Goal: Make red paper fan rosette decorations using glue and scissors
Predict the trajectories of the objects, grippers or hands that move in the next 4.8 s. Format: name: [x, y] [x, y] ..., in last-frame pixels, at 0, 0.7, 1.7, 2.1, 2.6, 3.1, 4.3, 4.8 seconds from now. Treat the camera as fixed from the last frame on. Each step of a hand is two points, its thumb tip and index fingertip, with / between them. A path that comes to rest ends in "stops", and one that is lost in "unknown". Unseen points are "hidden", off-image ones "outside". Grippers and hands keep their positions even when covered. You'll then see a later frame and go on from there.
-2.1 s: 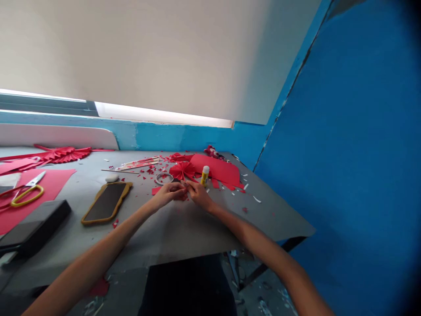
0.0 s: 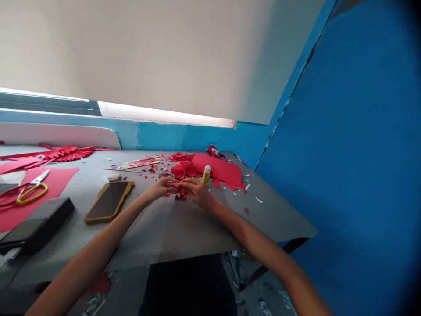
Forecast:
left hand: [180, 190]/[182, 184] [183, 187]/[184, 186] [184, 192]/[186, 191] stops
right hand: [185, 189]/[177, 186] [185, 183]/[186, 189] [184, 186]/[186, 192] [185, 187]/[186, 191] [188, 180]/[190, 192] [185, 185]/[188, 194] stops

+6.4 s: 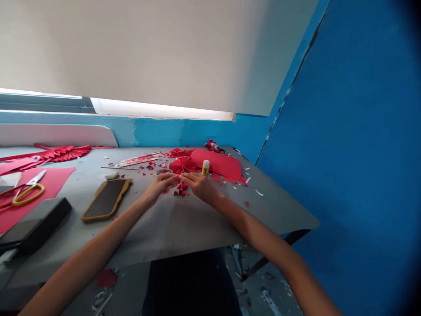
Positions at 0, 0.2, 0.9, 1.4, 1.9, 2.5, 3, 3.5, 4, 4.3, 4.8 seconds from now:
small red paper petal: [180, 177] [181, 177] [181, 176] [187, 181] [187, 178] stops
left hand: [179, 177]/[180, 177] [180, 177]/[181, 176] [179, 177]/[181, 175] [186, 187]/[188, 180] [185, 182]/[187, 178] [186, 179]/[181, 173] [188, 182]/[181, 177] [190, 183]/[183, 179] [189, 184]/[183, 178] [190, 185]/[188, 182] [188, 182]/[187, 181]
right hand: [189, 182]/[178, 178] [193, 181]/[178, 177] [191, 174]/[184, 168] [189, 178]/[190, 185] [190, 177]/[192, 185] [190, 174]/[191, 181] stops

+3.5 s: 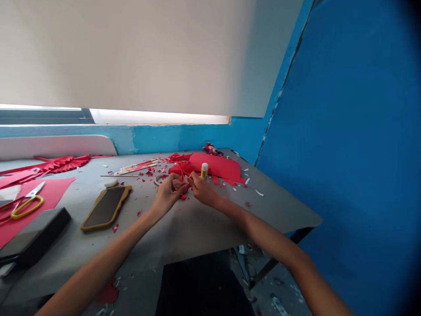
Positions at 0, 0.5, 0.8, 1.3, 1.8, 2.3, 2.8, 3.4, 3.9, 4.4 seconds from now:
left hand: [189, 187]/[182, 183] [188, 188]/[182, 182] [189, 189]/[187, 186] [187, 186]/[187, 185] [185, 184]/[184, 182] [183, 183]/[183, 181] [178, 179]/[180, 178] [179, 181]/[181, 179] [185, 184]/[185, 184] [188, 187]/[185, 191]
right hand: [189, 180]/[190, 184] [189, 176]/[190, 184] [189, 182]/[190, 187] [188, 179]/[189, 184] [190, 184]/[184, 183] [189, 185]/[182, 179] [188, 185]/[179, 182] [189, 175]/[187, 179] [188, 178]/[189, 186] [185, 182]/[189, 187]

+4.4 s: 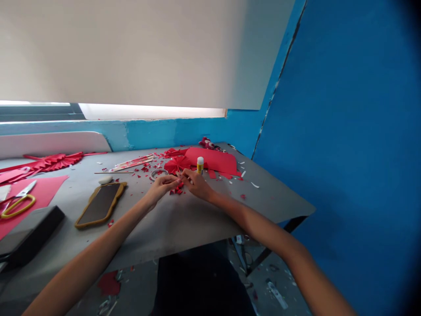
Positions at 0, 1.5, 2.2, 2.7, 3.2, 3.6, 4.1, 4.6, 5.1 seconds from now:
small red paper petal: hidden [159, 186] [161, 185] [161, 182] [178, 180] [178, 182] stops
left hand: [183, 181]/[180, 185] [158, 183]/[155, 184] [161, 184]/[159, 181] [162, 184]/[158, 183] [177, 178]/[178, 183] [178, 184]/[179, 181] [177, 180]/[176, 179] [179, 184]/[181, 181] [179, 184]/[180, 184]
right hand: [180, 176]/[184, 181] [179, 182]/[182, 181] [179, 180]/[180, 181] [174, 184]/[174, 184] [184, 179]/[179, 179] stops

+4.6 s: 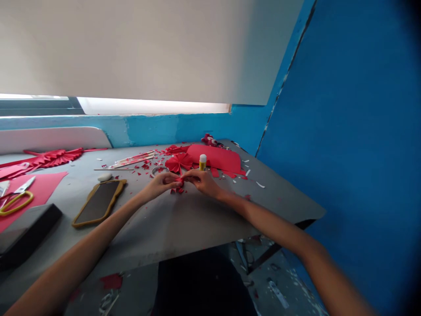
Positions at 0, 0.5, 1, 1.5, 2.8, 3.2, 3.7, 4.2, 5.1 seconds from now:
right hand: [186, 180]/[181, 178] [186, 179]/[182, 178] [185, 181]/[182, 178] [184, 179]/[183, 177] [188, 183]/[177, 180] [188, 181]/[178, 175] [185, 180]/[187, 184] stops

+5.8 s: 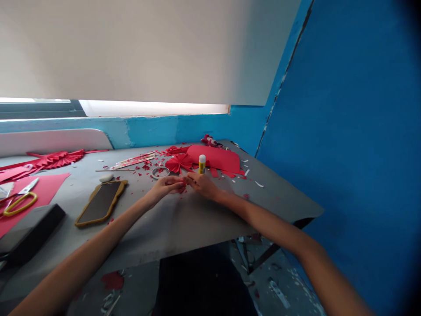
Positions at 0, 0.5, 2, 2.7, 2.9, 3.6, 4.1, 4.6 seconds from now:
left hand: [183, 184]/[185, 182] [182, 181]/[182, 179] [179, 175]/[178, 175] [185, 179]/[185, 183] [186, 180]/[185, 184] [189, 185]/[189, 185] [188, 186]/[188, 185] [181, 181]/[182, 181]
right hand: [185, 179]/[189, 184] [185, 180]/[181, 180] [189, 178]/[178, 174] [187, 172]/[187, 183] [185, 175]/[189, 185] [184, 179]/[186, 187] [185, 181]/[186, 187] [183, 179]/[182, 183]

